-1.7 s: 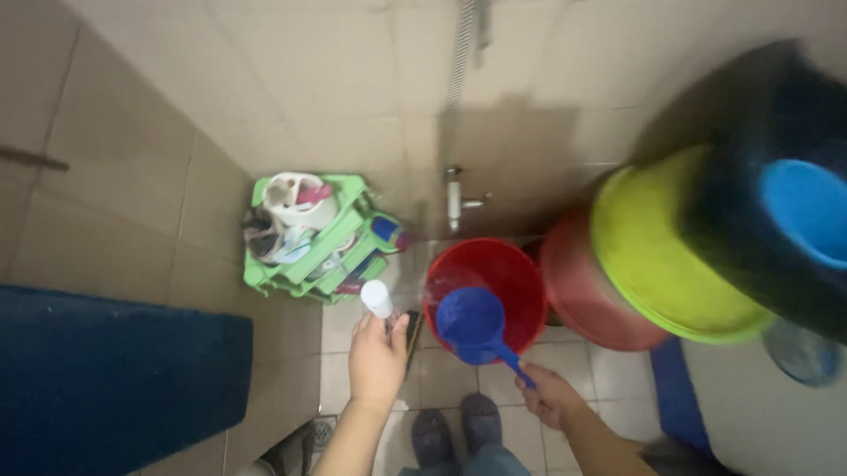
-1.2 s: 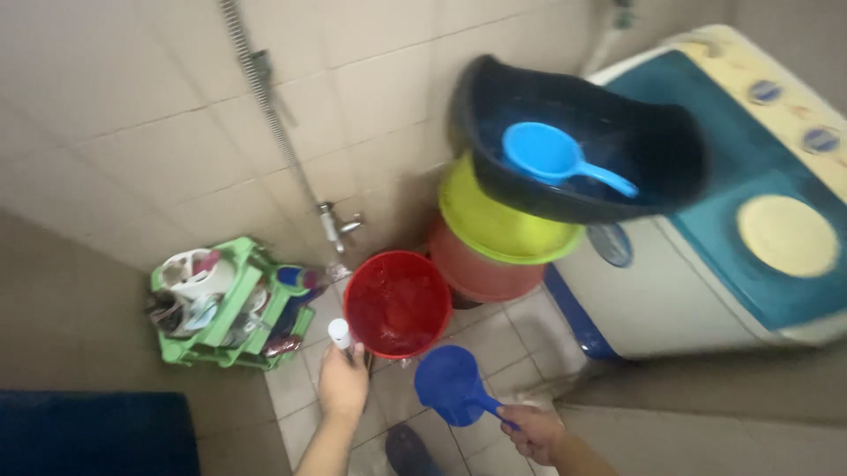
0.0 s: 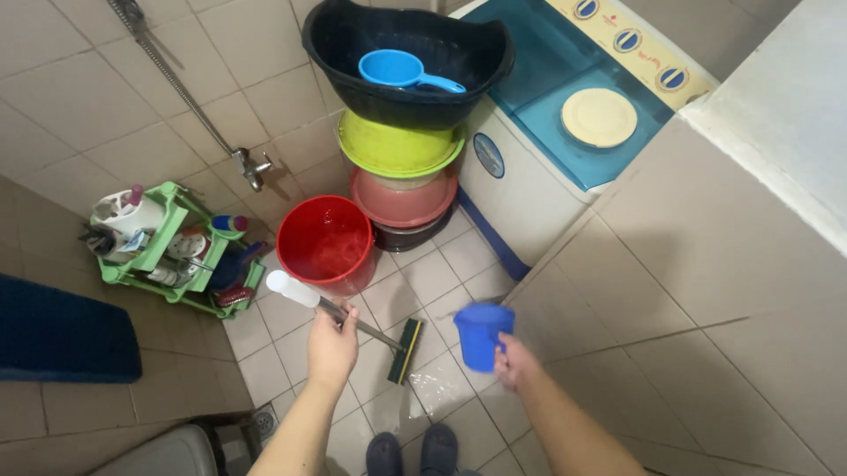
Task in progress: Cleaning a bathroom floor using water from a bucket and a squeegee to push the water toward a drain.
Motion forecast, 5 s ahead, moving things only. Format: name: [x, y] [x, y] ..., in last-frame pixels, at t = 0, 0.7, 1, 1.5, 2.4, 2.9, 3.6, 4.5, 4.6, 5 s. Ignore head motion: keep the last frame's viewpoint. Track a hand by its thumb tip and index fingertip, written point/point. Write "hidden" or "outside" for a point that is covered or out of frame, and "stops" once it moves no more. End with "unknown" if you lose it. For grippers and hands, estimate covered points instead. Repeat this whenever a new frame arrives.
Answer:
dark blue water dipper: [484, 336] [473, 367] [439, 342] [455, 345] [447, 345] [502, 460] outside [469, 371] [431, 363] [328, 344]
long-handled green and yellow squeegee: [360, 327] [304, 336] [280, 341] [299, 330] [314, 373] [288, 463] outside [365, 443] [346, 423] [284, 373]
left hand: [354, 310]/[344, 308] [311, 327]/[301, 324] [286, 334]/[282, 334] [310, 323]/[301, 320] [316, 366]/[312, 366] [289, 451]/[285, 454] [392, 468]/[384, 459] [369, 424]/[359, 419] [350, 405]/[341, 398] [290, 354]/[289, 347]
right hand: [498, 332]/[500, 348] [488, 365]/[493, 376] [451, 340]/[454, 347] [490, 359]/[490, 373] [482, 373]/[483, 381] [510, 450]/[514, 463] outside [474, 445]/[481, 427] [447, 434]/[456, 412] [344, 358]/[357, 341]

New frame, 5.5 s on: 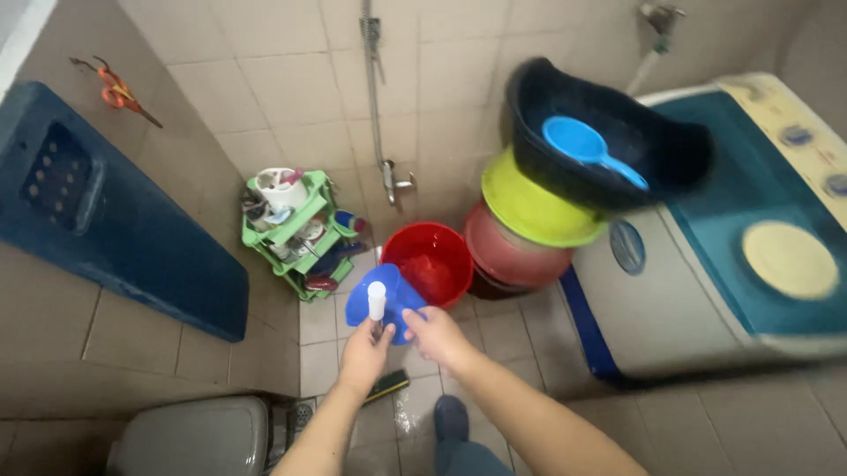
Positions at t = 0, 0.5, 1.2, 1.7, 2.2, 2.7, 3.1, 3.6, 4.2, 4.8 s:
dark blue water dipper: [389, 301] [346, 247] [353, 231] [350, 225] [351, 220] [352, 220] [346, 217] [348, 217] [405, 248] [427, 275]
long-handled green and yellow squeegee: [377, 333] [355, 271] [343, 231] [342, 216] [342, 209] [344, 209] [348, 205] [360, 206] [340, 215] [357, 249]
left hand: [393, 329]/[385, 325] [367, 264]/[360, 245] [347, 233]/[348, 213] [344, 219]/[343, 196] [347, 215]/[347, 193] [349, 213]/[348, 192] [354, 211]/[349, 191] [358, 211]/[350, 195] [352, 208]/[343, 209] [369, 260]/[363, 248]
right hand: [406, 313]/[405, 327] [365, 248]/[370, 262] [383, 211]/[388, 218] [382, 183]/[389, 173] [392, 185]/[393, 175] [394, 183]/[393, 178] [365, 205]/[374, 217] [364, 198]/[363, 205] [384, 223]/[377, 223] [345, 226]/[351, 241]

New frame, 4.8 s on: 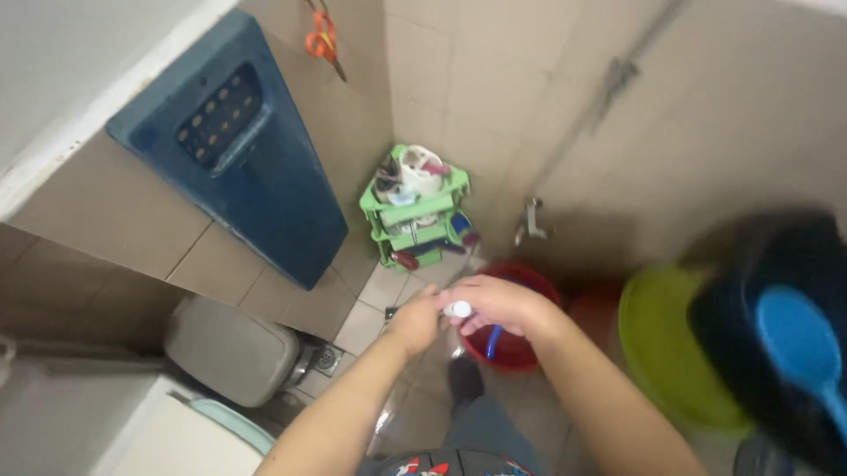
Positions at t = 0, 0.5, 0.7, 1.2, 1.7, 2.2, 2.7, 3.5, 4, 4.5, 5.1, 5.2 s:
long-handled green and yellow squeegee: [443, 311] [400, 405] [394, 399] [393, 436] [380, 462] [356, 444] [353, 419] [372, 441] [384, 430] [398, 409] [385, 418] [383, 425]
left hand: [449, 322]/[451, 305] [419, 447]/[427, 442] [408, 470]/[422, 461] outside outside outside outside outside outside outside outside outside
right hand: [445, 291]/[442, 305] outside outside/[404, 474] outside outside outside outside outside outside outside outside outside

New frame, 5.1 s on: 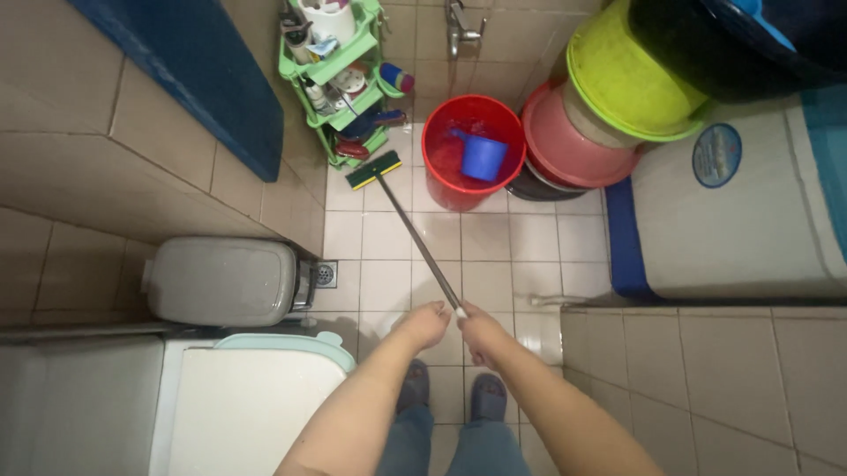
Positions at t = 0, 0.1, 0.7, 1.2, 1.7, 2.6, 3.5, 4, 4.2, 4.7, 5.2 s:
long-handled green and yellow squeegee: [414, 235] [416, 236] [409, 265] [414, 290] [423, 292] [443, 290] [439, 264] [433, 293] [432, 284] [477, 331] [523, 356]
left hand: [448, 310]/[440, 300] [447, 310]/[440, 301] [437, 318]/[432, 306] [447, 325]/[444, 312] [457, 332]/[455, 316] [484, 351]/[476, 348] [462, 333]/[456, 316] [451, 358]/[443, 351] [450, 341]/[447, 339] [498, 398]/[479, 397] [532, 419]/[517, 408]
right hand: [462, 323]/[459, 301] [463, 322]/[462, 302] [486, 354]/[477, 326] [502, 360]/[492, 331] [513, 365]/[499, 336] [506, 397]/[498, 368] [463, 351]/[458, 342] [460, 391]/[452, 365] [441, 377]/[440, 354] [500, 447]/[495, 414] [543, 475]/[540, 442]

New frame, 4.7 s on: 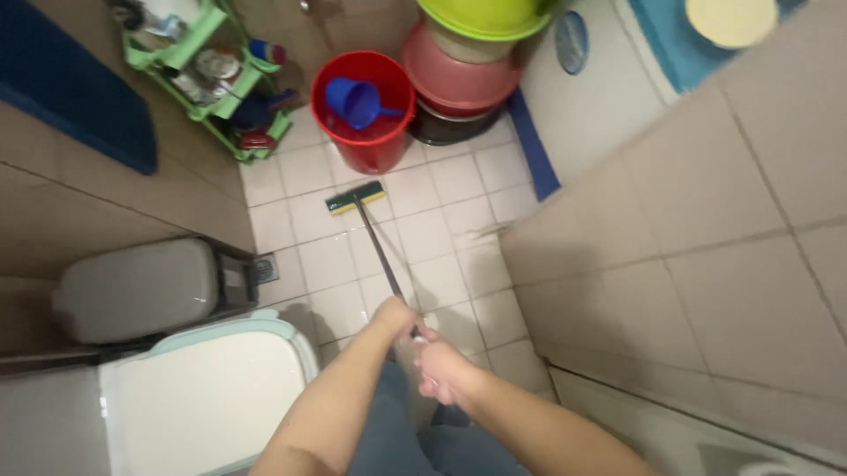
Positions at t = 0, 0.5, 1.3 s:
long-handled green and yellow squeegee: [383, 259] [431, 270] [424, 278]
left hand: [422, 317]/[407, 323] [458, 327]/[447, 324] [447, 350]/[440, 348]
right hand: [420, 352]/[413, 327] [463, 364]/[459, 338] [457, 386]/[453, 358]

